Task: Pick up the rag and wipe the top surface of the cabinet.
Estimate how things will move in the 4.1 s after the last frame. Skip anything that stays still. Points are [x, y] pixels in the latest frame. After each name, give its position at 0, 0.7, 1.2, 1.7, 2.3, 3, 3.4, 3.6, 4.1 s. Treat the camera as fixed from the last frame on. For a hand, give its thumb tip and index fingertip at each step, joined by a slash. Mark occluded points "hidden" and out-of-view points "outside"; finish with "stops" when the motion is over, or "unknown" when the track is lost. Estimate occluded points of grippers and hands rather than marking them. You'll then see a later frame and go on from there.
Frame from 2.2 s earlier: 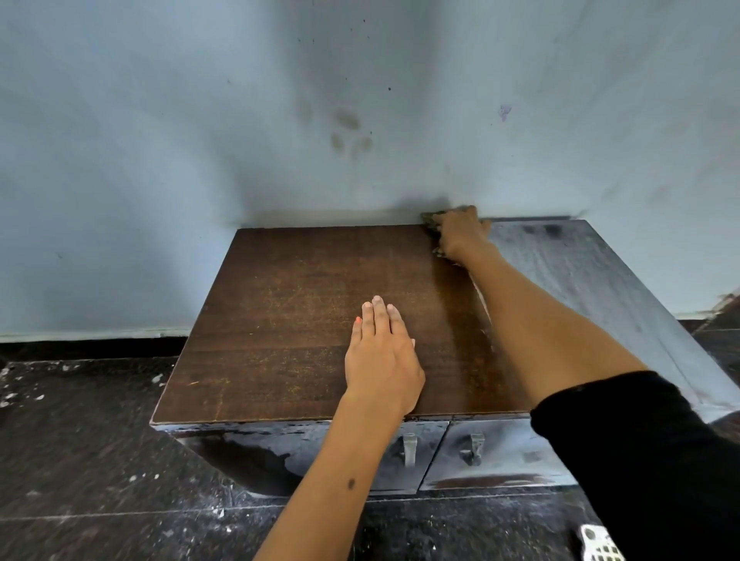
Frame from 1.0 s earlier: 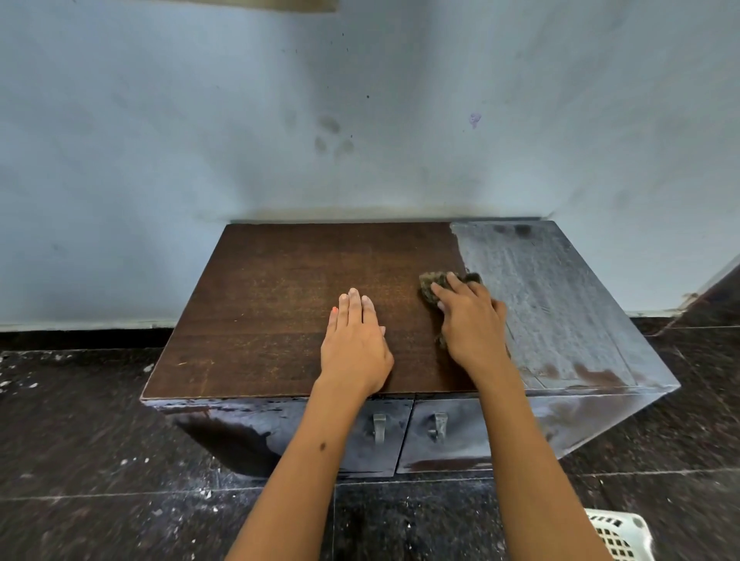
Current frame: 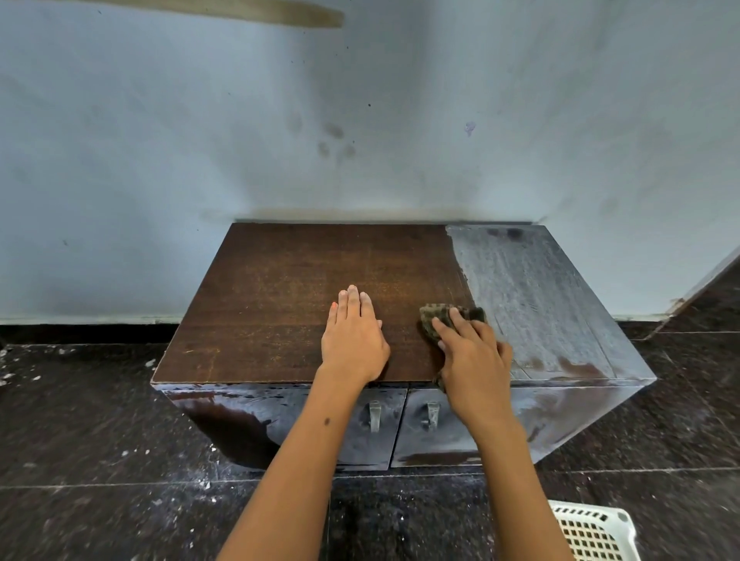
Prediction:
brown striped rag: [443, 316] [441, 312] [452, 337] [453, 340] [469, 278] [462, 275] [469, 288] [457, 260] [455, 261]
left hand: [375, 318]/[360, 286] [403, 325]/[382, 293] [406, 322]/[385, 291] [407, 321]/[386, 289] [412, 318]/[393, 288] stops
right hand: [447, 340]/[437, 314] [443, 333]/[431, 309] [461, 382]/[449, 340] [463, 385]/[447, 336] [466, 301]/[459, 274] [465, 294]/[455, 271] [469, 310]/[460, 286] [458, 280]/[450, 256] [458, 278]/[450, 257]

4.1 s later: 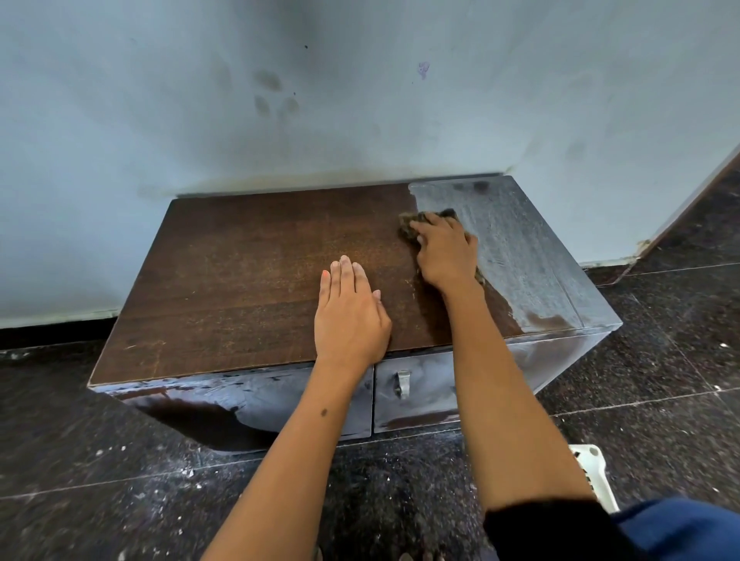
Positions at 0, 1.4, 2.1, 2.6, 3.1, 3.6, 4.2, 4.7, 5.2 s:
brown striped rag: [417, 221] [431, 181] [442, 212] [444, 215] [448, 224] [454, 237] [455, 245] [507, 292] [510, 290]
left hand: [373, 288]/[352, 257] [390, 268]/[367, 236] [392, 276]/[374, 243] [392, 276]/[373, 244] [392, 276]/[373, 244] [392, 277]/[374, 244] [391, 278]/[373, 246] [427, 279]/[405, 248] [426, 284]/[407, 251]
right hand: [423, 240]/[413, 217] [407, 198]/[400, 178] [448, 231]/[438, 207] [449, 233]/[437, 212] [452, 244]/[440, 221] [461, 255]/[447, 234] [460, 270]/[446, 242] [515, 326]/[500, 290] [522, 321]/[505, 291]

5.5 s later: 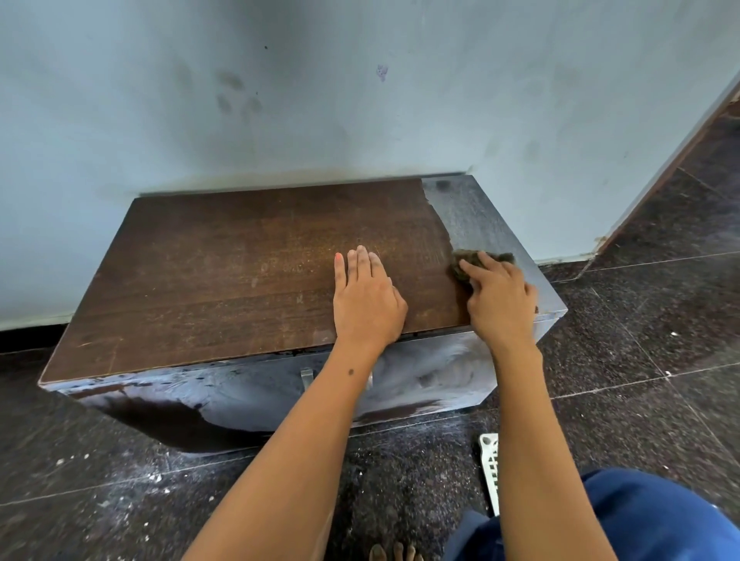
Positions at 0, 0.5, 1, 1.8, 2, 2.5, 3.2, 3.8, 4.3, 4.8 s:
brown striped rag: [472, 260] [477, 262] [460, 245] [447, 221] [436, 203] [426, 188] [433, 190] [446, 174] [435, 177] [481, 251]
left hand: [386, 276]/[368, 246] [386, 276]/[368, 245] [387, 276]/[369, 245] [387, 277]/[370, 246] [387, 277]/[370, 245] [386, 276]/[371, 243] [389, 272]/[369, 242] [391, 272]/[372, 244] [390, 272]/[371, 241] [417, 264]/[400, 241]
right hand: [475, 281]/[462, 258] [483, 283]/[468, 260] [466, 264]/[451, 245] [452, 239]/[439, 220] [444, 218]/[431, 203] [433, 203]/[422, 183] [436, 207]/[427, 186] [457, 191]/[439, 173] [444, 194]/[427, 173] [488, 271]/[472, 250]

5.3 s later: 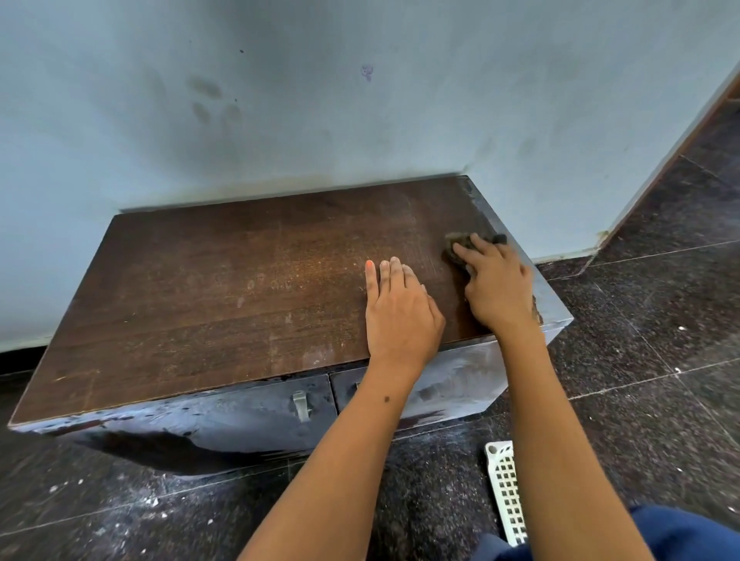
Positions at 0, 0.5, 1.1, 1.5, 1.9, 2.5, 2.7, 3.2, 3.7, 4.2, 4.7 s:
brown striped rag: [466, 243] [455, 232] [454, 261] [561, 291] [524, 274] [512, 250] [515, 255] [455, 173] [489, 241] [311, 274] [258, 295]
left hand: [422, 287]/[402, 259] [422, 287]/[402, 260] [420, 287]/[401, 259] [423, 289]/[402, 261] [422, 289]/[402, 261] [422, 290]/[402, 262] [424, 290]/[402, 261] [426, 289]/[403, 261] [414, 279]/[401, 254] [164, 323]/[162, 304] [143, 365]/[147, 355]
right hand: [473, 270]/[458, 240] [458, 257]/[445, 228] [462, 292]/[444, 256] [552, 326]/[552, 282] [528, 308]/[522, 267] [511, 280]/[497, 244] [519, 283]/[505, 251] [460, 193]/[446, 170] [486, 240]/[476, 223] [280, 302]/[292, 269] [240, 345]/[246, 290]

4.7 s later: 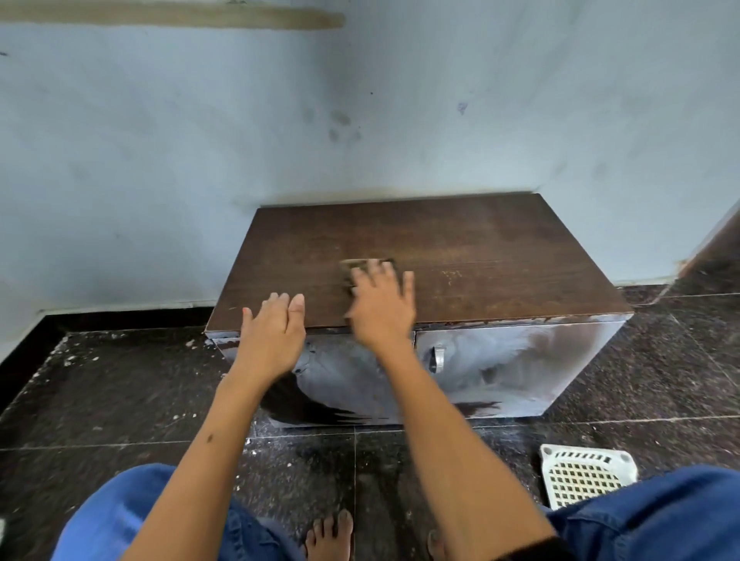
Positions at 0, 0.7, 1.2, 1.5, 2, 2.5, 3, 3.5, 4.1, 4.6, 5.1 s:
brown striped rag: [367, 268] [410, 239] [310, 226] [451, 211] [581, 271] [300, 299] [579, 277] [222, 298] [411, 251] [550, 214] [420, 194]
left hand: [297, 299]/[290, 300] [248, 277]/[249, 293] [263, 280]/[255, 270] [285, 283]/[274, 273] [229, 303]/[224, 298] [236, 328]/[238, 325] [271, 321]/[262, 308] [181, 327]/[178, 316] [302, 304]/[292, 293] [358, 267]/[340, 267] [308, 242]/[293, 237]
right hand: [350, 304]/[357, 264] [392, 254]/[401, 233] [303, 242]/[303, 223] [439, 224]/[446, 211] [558, 283]/[576, 269] [301, 317]/[299, 295] [574, 297]/[575, 287] [214, 322]/[213, 296] [400, 273]/[410, 250] [537, 232]/[547, 216] [411, 208]/[414, 200]

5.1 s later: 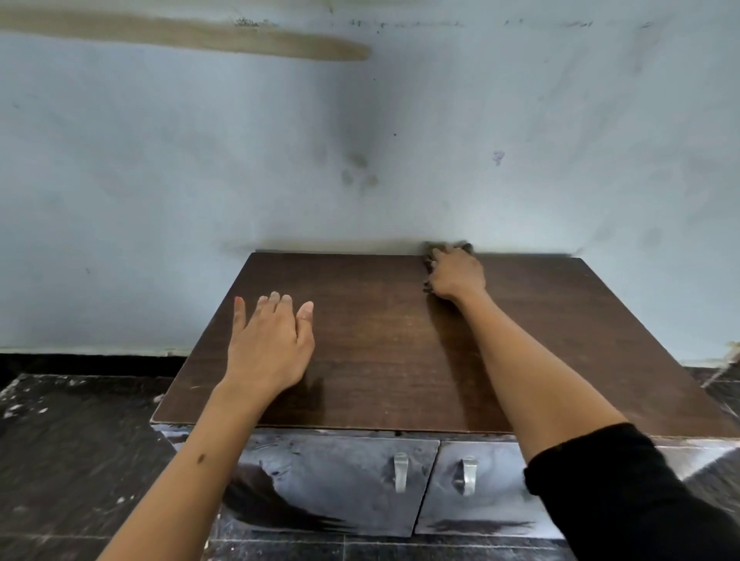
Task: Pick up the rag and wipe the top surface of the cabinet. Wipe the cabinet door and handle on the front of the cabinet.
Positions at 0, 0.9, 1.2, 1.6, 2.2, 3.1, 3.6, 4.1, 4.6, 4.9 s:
brown striped rag: [443, 250] [327, 368] [574, 392] [320, 406] [298, 538] [472, 437] [571, 439] [532, 446] [582, 425] [628, 430]
left hand: [305, 304]/[287, 294] [172, 364]/[187, 378] [140, 433]/[147, 487] [94, 447]/[128, 448] [121, 436]/[159, 452] [375, 492]/[360, 420] [391, 494]/[371, 422] [442, 496]/[417, 416] [450, 490]/[423, 424] [453, 485]/[421, 424]
right hand: [432, 265]/[435, 255] [337, 397]/[325, 359] [574, 433]/[569, 388] [308, 451]/[308, 389] [327, 492]/[280, 482] [453, 471]/[455, 443] [542, 469]/[556, 440] [516, 473]/[520, 442] [570, 465]/[572, 432] [587, 448]/[615, 426]

